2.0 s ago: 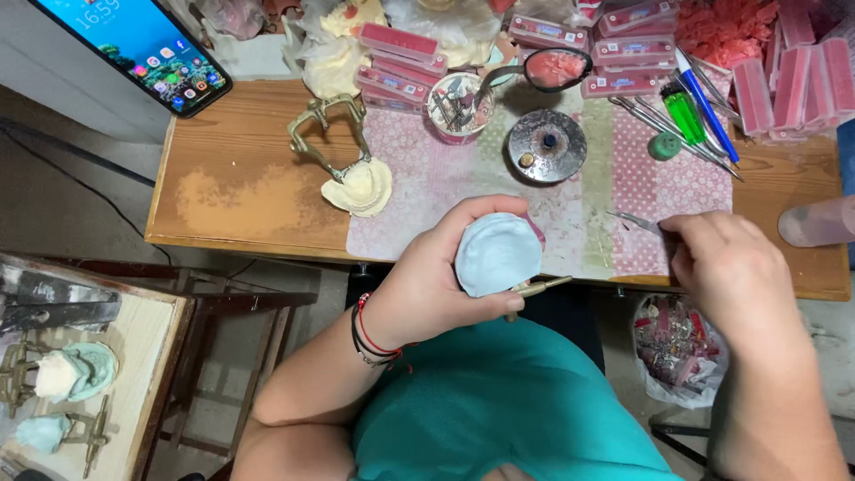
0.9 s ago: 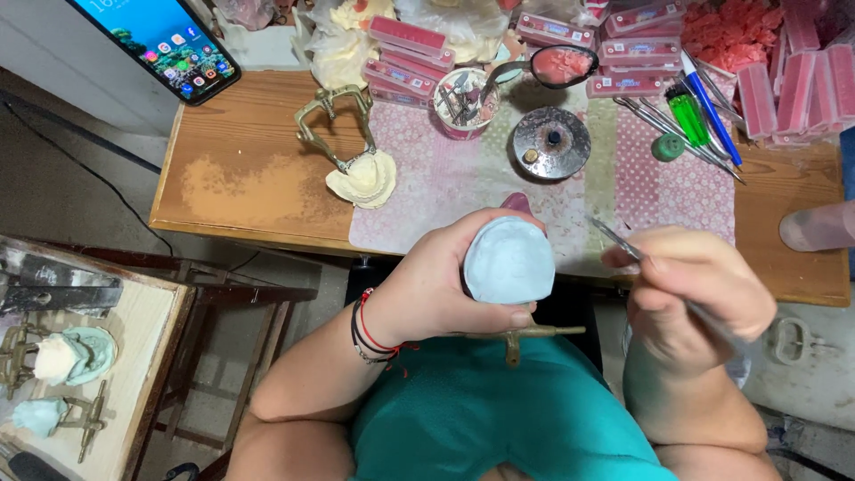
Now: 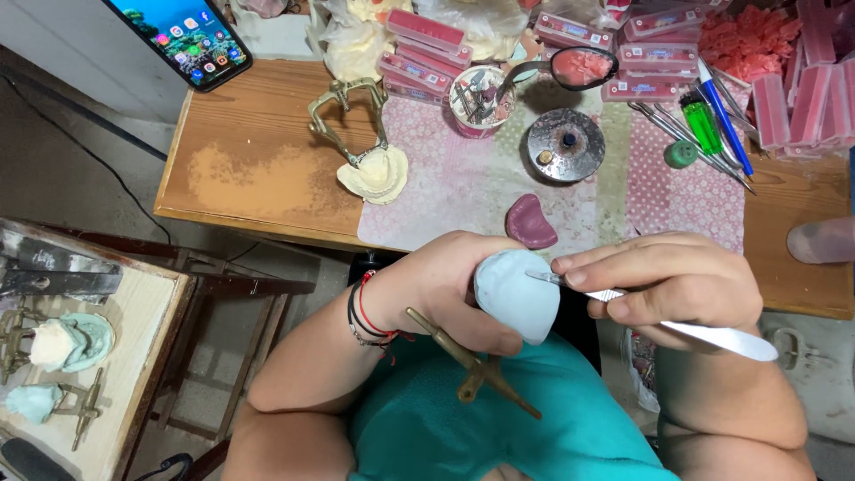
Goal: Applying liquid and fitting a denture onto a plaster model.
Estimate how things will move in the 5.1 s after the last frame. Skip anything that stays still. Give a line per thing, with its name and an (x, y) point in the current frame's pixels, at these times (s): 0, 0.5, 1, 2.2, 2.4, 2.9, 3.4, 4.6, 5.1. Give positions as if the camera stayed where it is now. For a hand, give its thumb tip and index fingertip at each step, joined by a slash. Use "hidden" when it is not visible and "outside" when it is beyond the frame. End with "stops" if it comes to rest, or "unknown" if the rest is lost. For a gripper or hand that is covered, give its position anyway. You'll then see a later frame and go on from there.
light blue plaster model on brass articulator arm: (516, 295) (516, 303) (513, 303) (507, 303) (509, 309) (506, 307) (513, 298) (491, 268) (490, 266)
metal scalpel: (647, 311) (648, 318) (636, 319) (647, 328) (654, 325) (643, 327) (647, 315) (590, 355) (581, 368)
left hand: (515, 345)/(541, 285) (511, 351)/(537, 301) (508, 350)/(542, 303) (502, 365)/(537, 279) (500, 368)/(540, 290) (498, 361)/(540, 297) (513, 357)/(542, 266) (518, 291)/(508, 218) (521, 295)/(507, 215)
right hand: (600, 313)/(611, 311) (604, 311)/(620, 318) (592, 320)/(603, 321) (589, 323)/(628, 325) (598, 320)/(606, 314) (591, 317)/(583, 305) (596, 317)/(603, 314) (557, 343)/(584, 351) (539, 349)/(568, 358)

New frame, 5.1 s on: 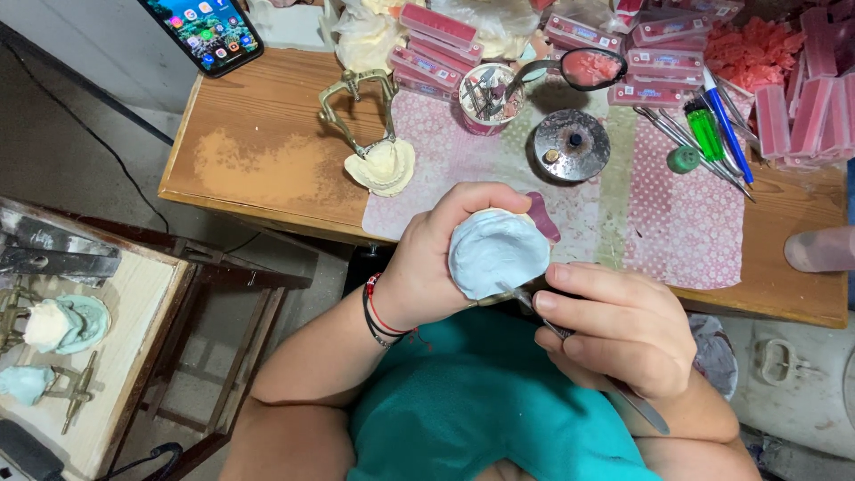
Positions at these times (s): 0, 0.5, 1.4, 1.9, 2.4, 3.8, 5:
light blue plaster model on brass articulator arm: (497, 254) (501, 246) (502, 248) (502, 262) (507, 269) (466, 200) (539, 279)
metal scalpel: (585, 355) (581, 345) (581, 345) (585, 351) (587, 353) (699, 218) (699, 218)
pink denture with white teeth: (542, 216) (542, 216) (542, 216) (542, 216) (542, 216) (526, 223) (556, 295)
left hand: (527, 284)/(516, 203) (528, 273)/(518, 197) (527, 265)/(509, 197) (495, 238)/(525, 209) (502, 247)/(537, 222) (486, 213)/(478, 144) (536, 247)/(580, 219)
right hand: (544, 337)/(572, 345) (543, 329)/(573, 337) (540, 329)/(569, 343) (543, 326)/(572, 342) (545, 324)/(571, 341) (511, 264)/(514, 234) (554, 274)/(576, 268)

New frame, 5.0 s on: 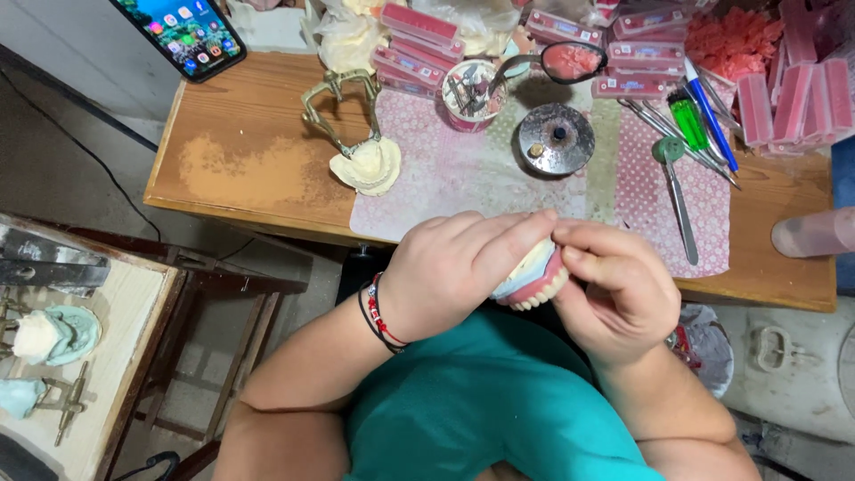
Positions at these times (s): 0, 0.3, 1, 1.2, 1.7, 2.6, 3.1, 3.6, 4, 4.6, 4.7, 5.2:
light blue plaster model on brass articulator arm: (524, 271) (521, 266) (517, 288) (511, 284) (501, 268) (504, 234) (484, 221) (496, 234) (508, 232) (513, 218) (520, 216) (526, 178)
pink denture with white teeth: (540, 286) (537, 284) (517, 311) (511, 305) (499, 288) (498, 258) (457, 225) (466, 237) (487, 217) (494, 206) (503, 207) (453, 168)
left hand: (520, 239)/(560, 210) (530, 354)/(552, 221) (537, 314)/(543, 253) (531, 299)/(539, 251) (504, 280)/(526, 252) (474, 244)/(497, 202) (476, 231)/(466, 205) (498, 243)/(499, 206) (490, 223)/(479, 195) (503, 200)/(473, 173) (506, 234)/(488, 195) (442, 201)/(439, 183)
right hand: (539, 267)/(561, 259) (546, 279)/(572, 262) (544, 299)/(549, 257) (529, 287)/(544, 252) (514, 286)/(527, 231) (495, 268)/(549, 209) (537, 274)/(580, 176) (553, 272)/(573, 219) (536, 247)/(539, 218) (537, 233)/(536, 225) (544, 224)/(547, 219) (534, 221)/(539, 198)

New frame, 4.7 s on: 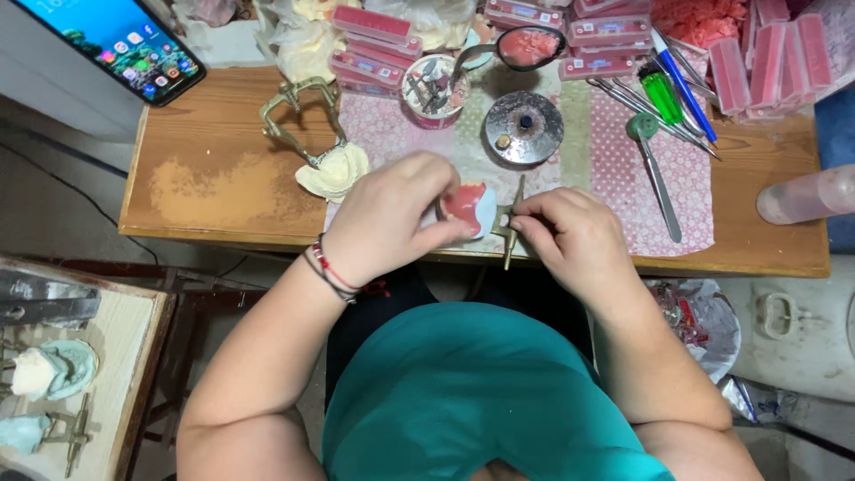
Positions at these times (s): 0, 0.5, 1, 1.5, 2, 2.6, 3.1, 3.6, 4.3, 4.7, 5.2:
light blue plaster model on brass articulator arm: (484, 214) (479, 184) stops
pink denture with white teeth: (462, 207) (401, 175) (341, 137) (441, 109) (454, 113) (465, 122) (463, 123) stops
translucent plastic bottle with nozzle: (810, 196) (810, 196) (723, 106) (587, 135) (577, 151) (578, 156) (578, 156) (576, 154) (576, 155) (576, 154) (585, 152)
left hand: (472, 233)/(450, 195) (400, 207)/(395, 189) (337, 169)/(342, 147) (433, 136)/(435, 118) (441, 138)/(450, 124) (447, 142)/(459, 132) (445, 145)/(457, 133) stops
right hand: (515, 218)/(517, 212) (502, 216)/(504, 192) (675, 120)/(731, 101) (571, 153)/(591, 117) (588, 153)/(586, 131) (589, 157)/(585, 134) (589, 157)/(583, 135) (590, 157)/(584, 132) (591, 158)/(585, 134) (590, 158)/(585, 132) (600, 160)/(603, 126)

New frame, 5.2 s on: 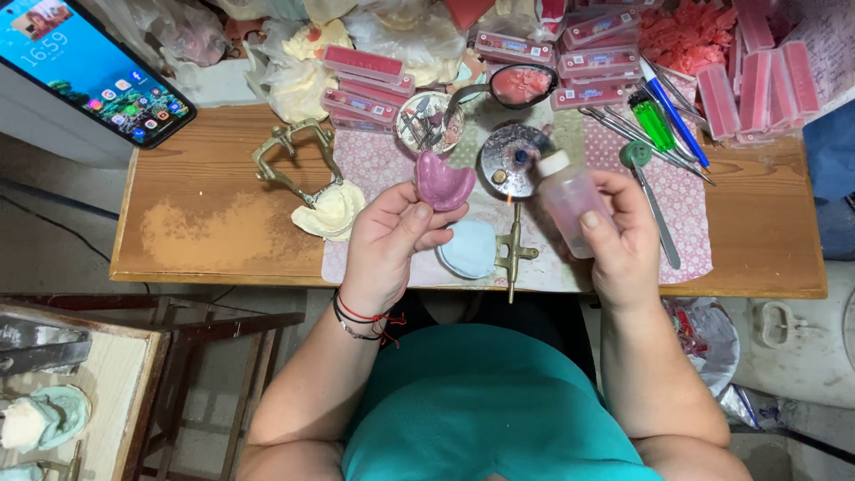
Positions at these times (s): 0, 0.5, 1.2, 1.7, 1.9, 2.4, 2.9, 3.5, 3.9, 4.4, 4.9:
pink denture with white teeth: (445, 183) (465, 197) (463, 196) (456, 197) (436, 190) (439, 190) (444, 189) (450, 191) (469, 198) stops
translucent plastic bottle with nozzle: (573, 207) (521, 241) (509, 249) (546, 234) (572, 210) (559, 211) (559, 210) (553, 225) (509, 235) (506, 238) (520, 238)
left hand: (428, 204)/(438, 189) (451, 221)/(459, 203) (449, 221)/(457, 204) (441, 222)/(451, 203) (421, 216)/(431, 195) (423, 215)/(435, 195) (428, 213)/(440, 195) (437, 215)/(446, 195) (459, 230)/(465, 208) (460, 225)/(466, 205) (455, 221)/(463, 202)
right hand: (588, 215)/(589, 177) (496, 282)/(530, 210) (489, 281)/(514, 223) (532, 263)/(553, 216) (568, 226)/(580, 181) (577, 207)/(581, 190) (583, 205)/(583, 189) (550, 253)/(576, 185) (496, 276)/(524, 205) (492, 272)/(519, 210) (509, 266)/(533, 213)

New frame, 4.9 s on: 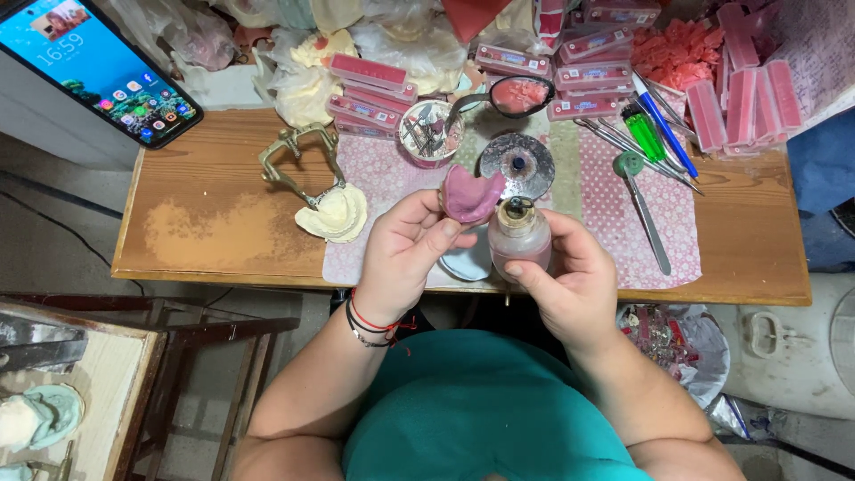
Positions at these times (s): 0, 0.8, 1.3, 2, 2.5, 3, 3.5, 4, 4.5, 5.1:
pink denture with white teeth: (472, 196) (468, 200) (452, 190) (451, 190) (453, 190) (466, 195) (466, 193) (463, 196) (461, 198) (451, 192)
translucent plastic bottle with nozzle: (520, 238) (531, 234) (557, 218) (554, 215) (554, 219) (505, 248) (497, 251) (510, 244) (528, 235) (551, 218)
left hand: (457, 220)/(465, 202) (452, 224)/(463, 208) (435, 214)/(444, 198) (437, 215)/(444, 197) (439, 214)/(446, 197) (454, 222)/(457, 205) (457, 221)/(462, 205) (450, 220)/(456, 207) (446, 222)/(453, 206) (437, 217)/(442, 201)
right hand: (509, 265)/(532, 215) (519, 257)/(543, 214) (575, 211)/(579, 193) (581, 206)/(576, 196) (579, 210)/(573, 198) (499, 286)/(516, 220) (489, 282)/(506, 226) (502, 271)/(519, 217) (523, 254)/(539, 210) (569, 210)/(567, 195)

